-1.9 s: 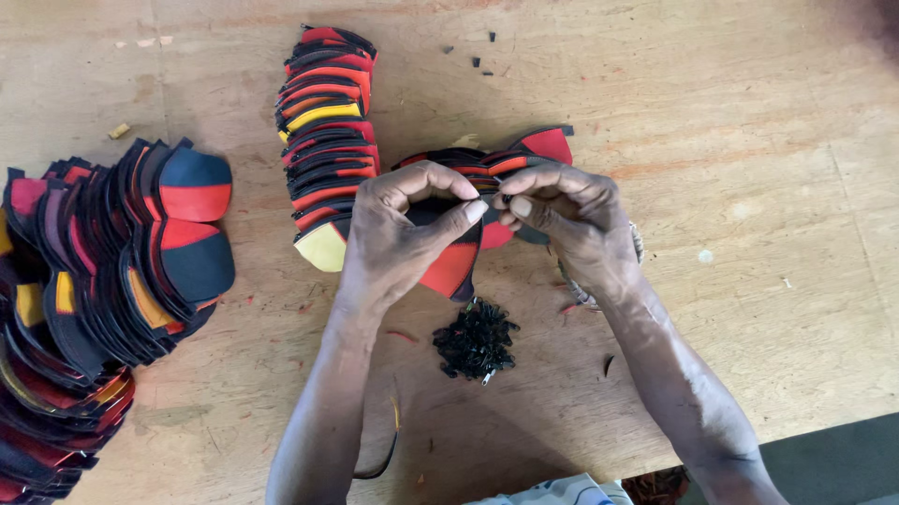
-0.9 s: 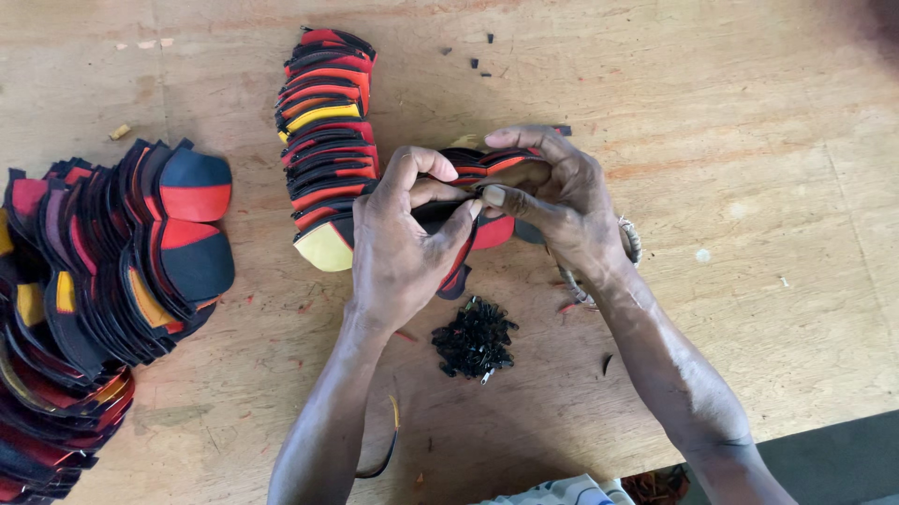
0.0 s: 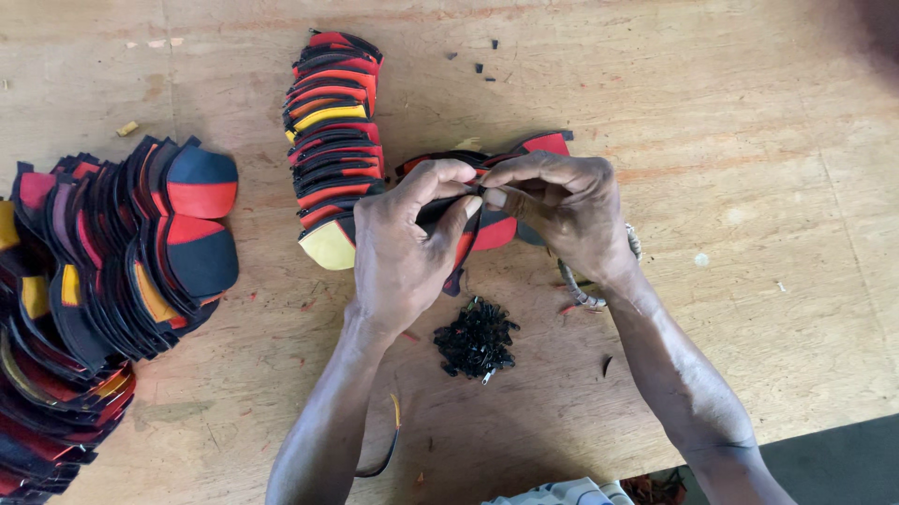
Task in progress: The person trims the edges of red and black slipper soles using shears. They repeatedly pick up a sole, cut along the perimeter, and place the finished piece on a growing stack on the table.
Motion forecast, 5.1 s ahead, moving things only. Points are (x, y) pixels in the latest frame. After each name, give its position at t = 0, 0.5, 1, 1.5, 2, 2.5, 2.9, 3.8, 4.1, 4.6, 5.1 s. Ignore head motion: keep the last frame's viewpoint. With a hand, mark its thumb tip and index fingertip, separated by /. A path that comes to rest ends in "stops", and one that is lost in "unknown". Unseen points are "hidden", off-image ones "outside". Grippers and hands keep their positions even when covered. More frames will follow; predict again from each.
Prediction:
red and black zippered leather piece: (455, 229) (428, 226) (496, 223) (470, 235) (489, 217) (476, 226) stops
left hand: (472, 201)/(466, 172) (437, 186)/(414, 148) (475, 230)/(447, 192) (474, 213)/(460, 183) (456, 230)/(449, 200) (461, 218)/(454, 201) (464, 217)/(462, 203) (469, 222)/(471, 198) stops
right hand: (489, 198)/(485, 176) (450, 254)/(447, 223) (581, 167)/(571, 150) (512, 208)/(502, 190) (571, 200)/(571, 186) (503, 223)/(493, 213) (481, 235)/(484, 220) (479, 237)/(486, 221) (479, 234)/(483, 223) stops

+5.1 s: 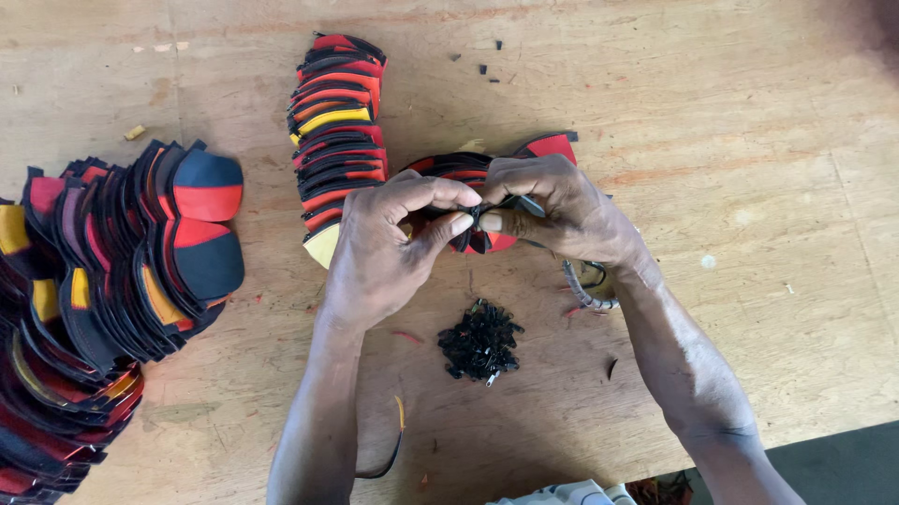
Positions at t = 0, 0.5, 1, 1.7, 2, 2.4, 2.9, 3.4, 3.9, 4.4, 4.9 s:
red and black zippered leather piece: (473, 227) (471, 229) (471, 215) (458, 222) (457, 225) (462, 223) (459, 233) (421, 218) (449, 214) (448, 212) (452, 160)
left hand: (465, 219)/(470, 194) (468, 206)/(472, 196) (467, 215)/(462, 185) (444, 188)/(439, 193) (447, 191)/(428, 179) (433, 173)/(418, 168) (449, 172)/(411, 138) (402, 138)/(373, 125) (445, 159)/(446, 171) (441, 140)/(436, 149) (464, 162)/(454, 113)
right hand: (478, 231)/(479, 220) (476, 225)/(486, 216) (480, 220)/(479, 201) (469, 249)/(461, 194) (466, 231)/(462, 196) (478, 215)/(459, 196) (487, 226)/(461, 202) (463, 236)/(466, 221) (461, 181)/(465, 181) (464, 185)/(471, 160) (476, 175)/(467, 181)

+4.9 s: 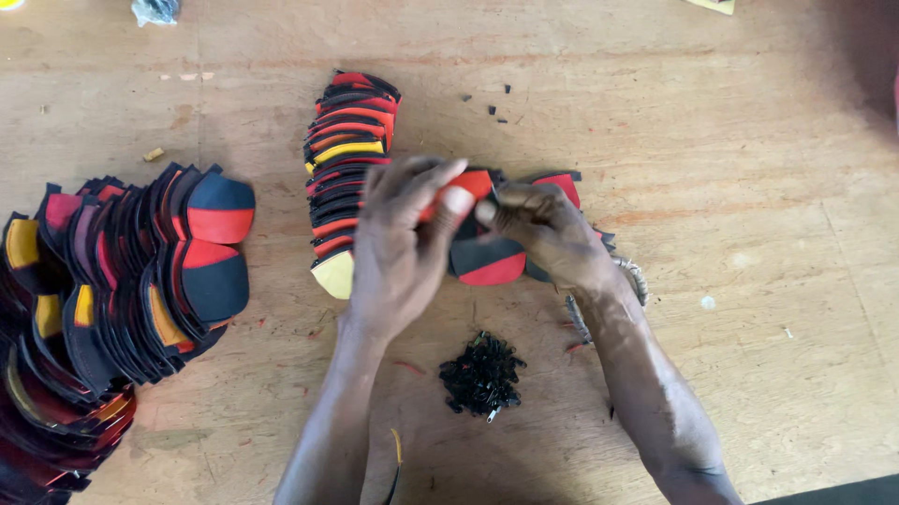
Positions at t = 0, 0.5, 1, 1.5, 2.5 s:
red and black zippered leather piece: (457, 196) (472, 202) (491, 188) (487, 177) (493, 210)
left hand: (468, 199)/(461, 155) (483, 223)/(474, 174) (455, 195)/(457, 185) (454, 186)/(448, 188) (480, 231)/(492, 191)
right hand: (478, 211)/(468, 216) (503, 200)/(494, 200) (474, 211)/(476, 224) (476, 216)/(470, 217) (492, 223)/(483, 203)

